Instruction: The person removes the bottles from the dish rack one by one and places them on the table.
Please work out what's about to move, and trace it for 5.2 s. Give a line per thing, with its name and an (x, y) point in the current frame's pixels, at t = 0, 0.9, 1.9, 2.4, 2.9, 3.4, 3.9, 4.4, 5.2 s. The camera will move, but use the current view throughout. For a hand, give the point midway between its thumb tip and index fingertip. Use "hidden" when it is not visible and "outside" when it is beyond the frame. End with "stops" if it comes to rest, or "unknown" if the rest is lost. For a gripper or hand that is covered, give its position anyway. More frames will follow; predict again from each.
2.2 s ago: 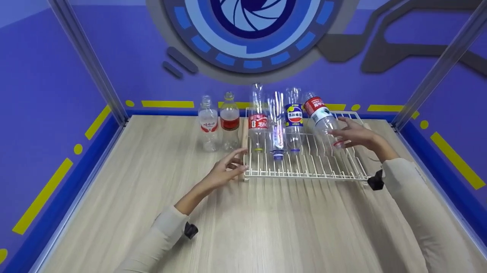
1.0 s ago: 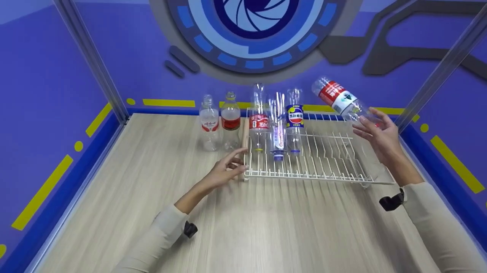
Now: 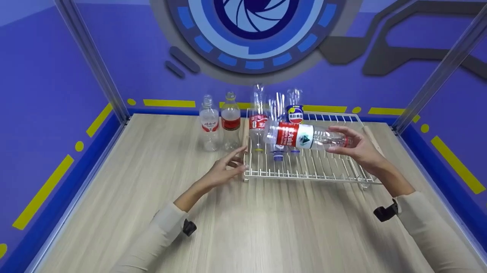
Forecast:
water bottle with red and white label: (307, 137) (288, 154) (276, 157) (241, 132) (192, 113) (171, 121) (172, 126) (185, 128) (188, 125)
left hand: (249, 159) (262, 157) (251, 160) (220, 146) (199, 139) (191, 139) (186, 143) (189, 146) (193, 144)
right hand: (331, 143) (315, 155) (333, 148) (364, 138) (377, 141) (380, 145) (379, 148) stops

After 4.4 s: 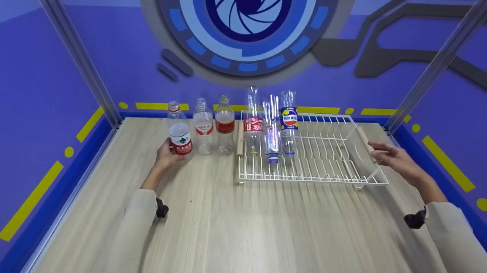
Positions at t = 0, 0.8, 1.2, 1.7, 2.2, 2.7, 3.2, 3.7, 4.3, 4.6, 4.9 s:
left hand: (183, 150) (187, 148) (185, 147) (181, 154) (191, 168) (223, 163) (246, 160) stops
right hand: (372, 151) (372, 152) (372, 153) (372, 153) (372, 152) (372, 152) (373, 152) (373, 147) (335, 130) (310, 136) (301, 134)

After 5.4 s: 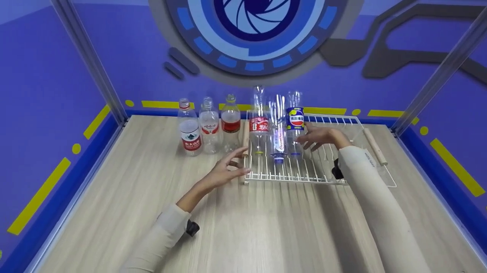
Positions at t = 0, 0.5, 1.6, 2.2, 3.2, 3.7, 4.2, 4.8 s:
Pepsi bottle with blue label: (295, 123) (296, 123) (311, 119) (318, 112) (296, 139) (289, 148) (285, 156) (284, 160)
left hand: (251, 161) (251, 161) (251, 161) (251, 161) (251, 161) (250, 155) (256, 158) (260, 166)
right hand: (303, 133) (304, 132) (327, 126) (335, 122) (324, 140) (317, 148) (315, 155) (316, 156)

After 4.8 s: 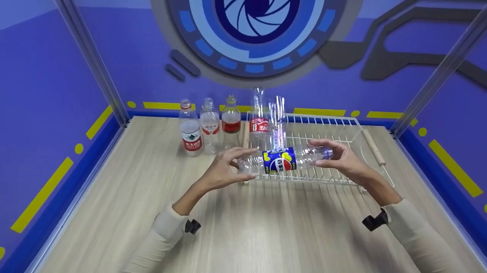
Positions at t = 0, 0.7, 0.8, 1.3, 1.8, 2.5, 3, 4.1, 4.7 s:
Pepsi bottle with blue label: (284, 160) (259, 153) (252, 149) (227, 131) (175, 107) (151, 124) (153, 125) (167, 133) (168, 131)
left hand: (260, 166) (233, 160) (228, 157) (203, 147) (176, 136) (168, 143) (165, 145) (173, 151) (175, 149)
right hand: (315, 157) (343, 152) (350, 149) (378, 143) (386, 147) (378, 152) stops

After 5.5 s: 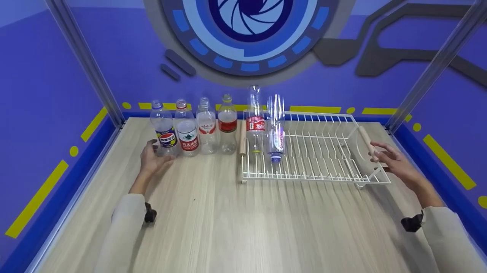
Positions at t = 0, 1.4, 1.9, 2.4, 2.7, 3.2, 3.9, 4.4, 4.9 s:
clear Ganten bottle with purple neck: (276, 130) (276, 130) (276, 130) (276, 130) (276, 130) (276, 130) (277, 129) (286, 125) (302, 124)
left hand: (168, 150) (214, 166) (240, 155) (248, 157) stops
right hand: (373, 151) (368, 140) (322, 131) (291, 137) (282, 139) (280, 146) (285, 136) (298, 131) (319, 125)

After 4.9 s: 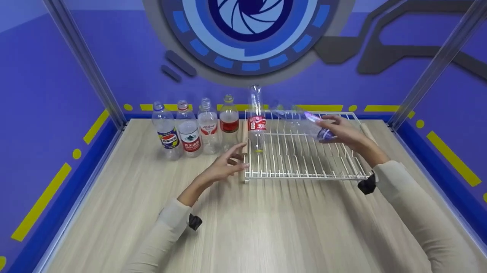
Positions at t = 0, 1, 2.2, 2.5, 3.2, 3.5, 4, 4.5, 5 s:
clear Ganten bottle with purple neck: (304, 123) (305, 119) (283, 151) (281, 155) (278, 157) (265, 150) (235, 144) (205, 131) (173, 114)
left hand: (250, 157) (250, 157) (256, 157) (257, 159) (254, 160) (242, 157) (216, 154) (195, 150) (176, 145)
right hand: (321, 123) (334, 122) (314, 150) (311, 155) (320, 156) (331, 151) (360, 143) (372, 143) (381, 145)

